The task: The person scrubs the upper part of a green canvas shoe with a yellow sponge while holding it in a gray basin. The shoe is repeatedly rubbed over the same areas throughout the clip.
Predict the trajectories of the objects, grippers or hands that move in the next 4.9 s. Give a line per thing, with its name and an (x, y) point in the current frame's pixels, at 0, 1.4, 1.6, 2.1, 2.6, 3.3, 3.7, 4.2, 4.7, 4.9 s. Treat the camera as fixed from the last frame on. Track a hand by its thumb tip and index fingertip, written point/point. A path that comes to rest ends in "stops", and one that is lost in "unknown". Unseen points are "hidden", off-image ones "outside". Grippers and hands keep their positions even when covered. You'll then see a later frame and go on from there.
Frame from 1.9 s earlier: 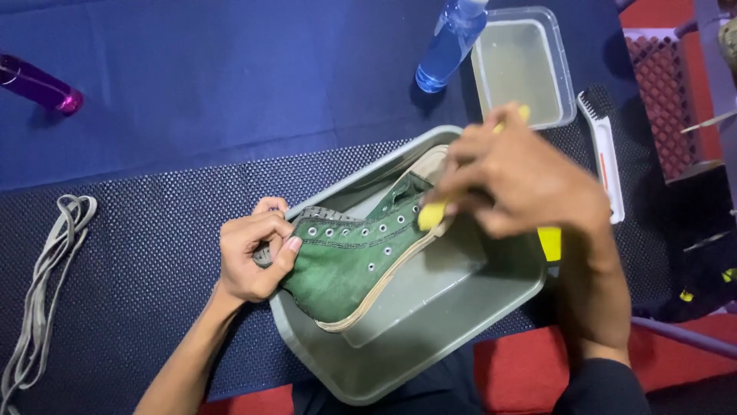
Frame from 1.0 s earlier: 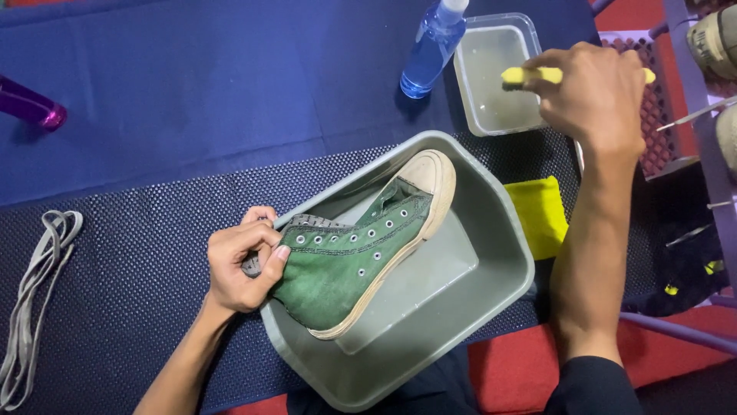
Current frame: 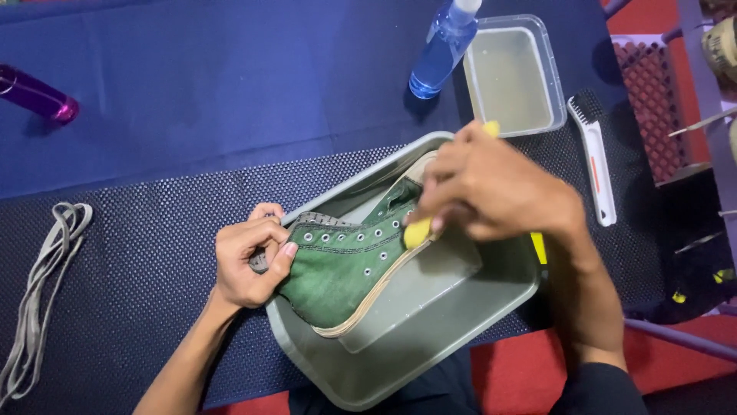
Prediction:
yellow scrub brush: (451, 182) (445, 184) (461, 182) (421, 197) (408, 198) (403, 192) (383, 217) (390, 191) (387, 180) (377, 192)
right hand: (431, 224)/(408, 223) (436, 217)/(399, 215) (464, 220)/(414, 213) (415, 229)/(377, 233) (397, 241)/(366, 237) (387, 227)/(357, 228) (379, 258)/(346, 263) (389, 217)/(349, 227) (380, 201)/(340, 214) (371, 213)/(330, 226)

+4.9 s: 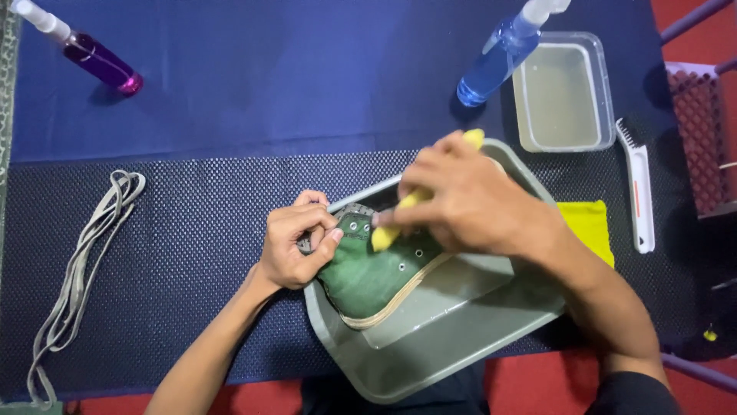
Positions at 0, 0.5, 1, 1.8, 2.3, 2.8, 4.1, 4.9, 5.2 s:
yellow scrub brush: (426, 190) (429, 187) (409, 202) (396, 201) (396, 198) (391, 207) (399, 251) (421, 228) (420, 234)
left hand: (338, 231)/(334, 245) (339, 233)/(335, 245) (339, 232)/(335, 243) (335, 230)/(336, 243) (335, 228)/(343, 235) (333, 224)/(341, 231) (337, 223)/(339, 235) stops
right hand: (417, 210)/(377, 218) (418, 203)/(380, 212) (397, 214)/(364, 231) (386, 210)/(343, 230) (395, 204)/(343, 223) (364, 211)/(330, 225) (382, 274)/(364, 282) (417, 256)/(380, 256) (397, 272)/(380, 264)

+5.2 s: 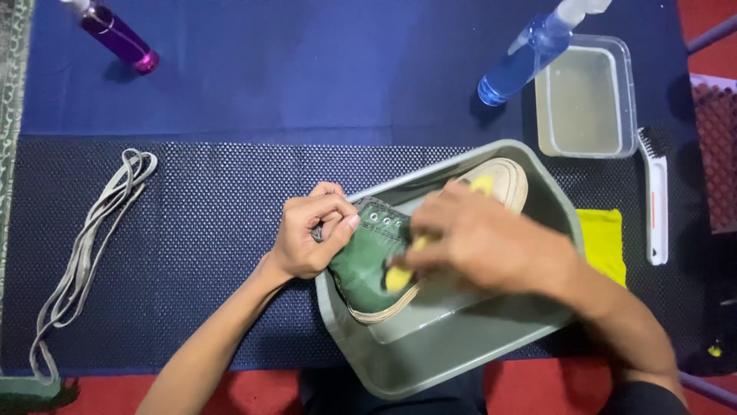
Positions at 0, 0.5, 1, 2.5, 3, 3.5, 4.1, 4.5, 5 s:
yellow scrub brush: (439, 233) (443, 247) (459, 247) (517, 205) (508, 197) (504, 201) (507, 215) (492, 222) (472, 241)
right hand: (413, 270)/(396, 261) (437, 280)/(406, 277) (453, 285)/(424, 278) (496, 233)/(458, 222) (477, 223)/(454, 213) (483, 220)/(452, 213) (506, 243)/(456, 229) (468, 247)/(437, 239) (467, 260)/(418, 256)

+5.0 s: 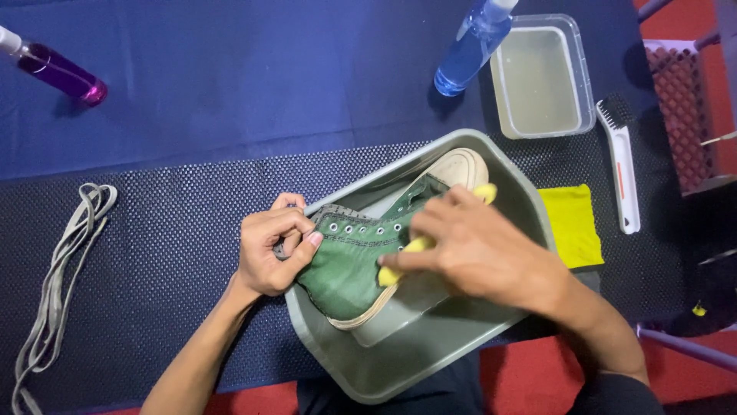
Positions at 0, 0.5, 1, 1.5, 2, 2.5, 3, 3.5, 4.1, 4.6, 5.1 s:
yellow scrub brush: (435, 235) (441, 228) (490, 203) (476, 178) (475, 186) (612, 101) (597, 114) (510, 172) (465, 188) (449, 198) (440, 189)
right hand: (433, 255)/(384, 257) (432, 271)/(391, 250) (467, 232)/(430, 225) (457, 207)/(421, 198) (458, 212)/(421, 203) (568, 100)/(570, 82) (576, 124)/(558, 101) (486, 202)/(450, 195) (465, 219)/(420, 222) (455, 230)/(408, 231) (441, 217)/(396, 217)

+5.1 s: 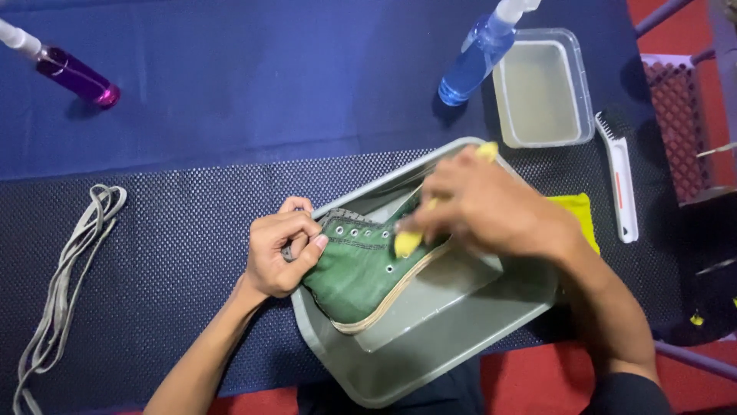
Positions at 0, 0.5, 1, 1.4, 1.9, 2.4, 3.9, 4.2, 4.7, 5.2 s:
yellow scrub brush: (446, 198) (442, 188) (418, 207) (420, 188) (412, 189) (408, 194) (380, 207) (382, 206) (378, 206) (357, 241)
right hand: (446, 225)/(402, 224) (432, 213)/(396, 216) (412, 232)/(371, 236) (408, 212)/(373, 217) (405, 209)/(365, 218) (407, 205)/(357, 219) (377, 212)/(330, 232) (368, 214)/(329, 233) (375, 208)/(327, 230) (321, 248)/(309, 260)

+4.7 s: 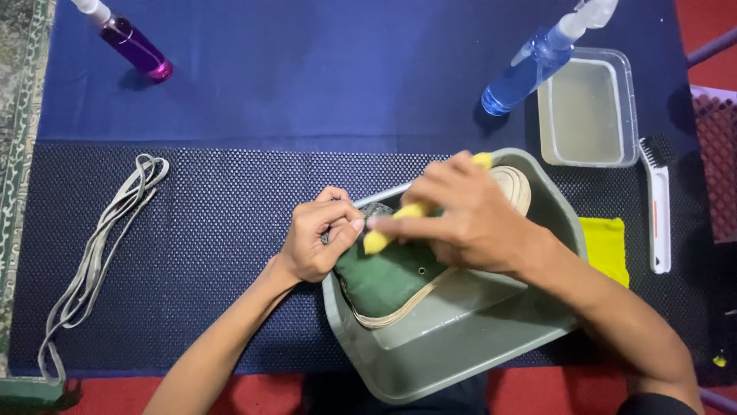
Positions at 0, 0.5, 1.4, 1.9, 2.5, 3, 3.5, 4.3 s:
yellow scrub brush: (426, 203) (405, 234) (407, 259) (419, 248) (424, 250) (428, 261) (430, 252) (391, 273)
left hand: (359, 222)/(359, 236) (356, 222)/(358, 238) (358, 224)/(360, 237) (361, 221)/(361, 230) (362, 223)/(363, 234) (361, 224)/(362, 233) (361, 220)/(362, 233) (364, 218)/(372, 225)
right hand: (421, 205)/(373, 221) (368, 238)/(356, 248) (373, 272)/(351, 268) (392, 263)/(364, 259) (403, 268)/(373, 269) (416, 283)/(384, 282) (416, 280)/(401, 283) (362, 295)/(361, 302)

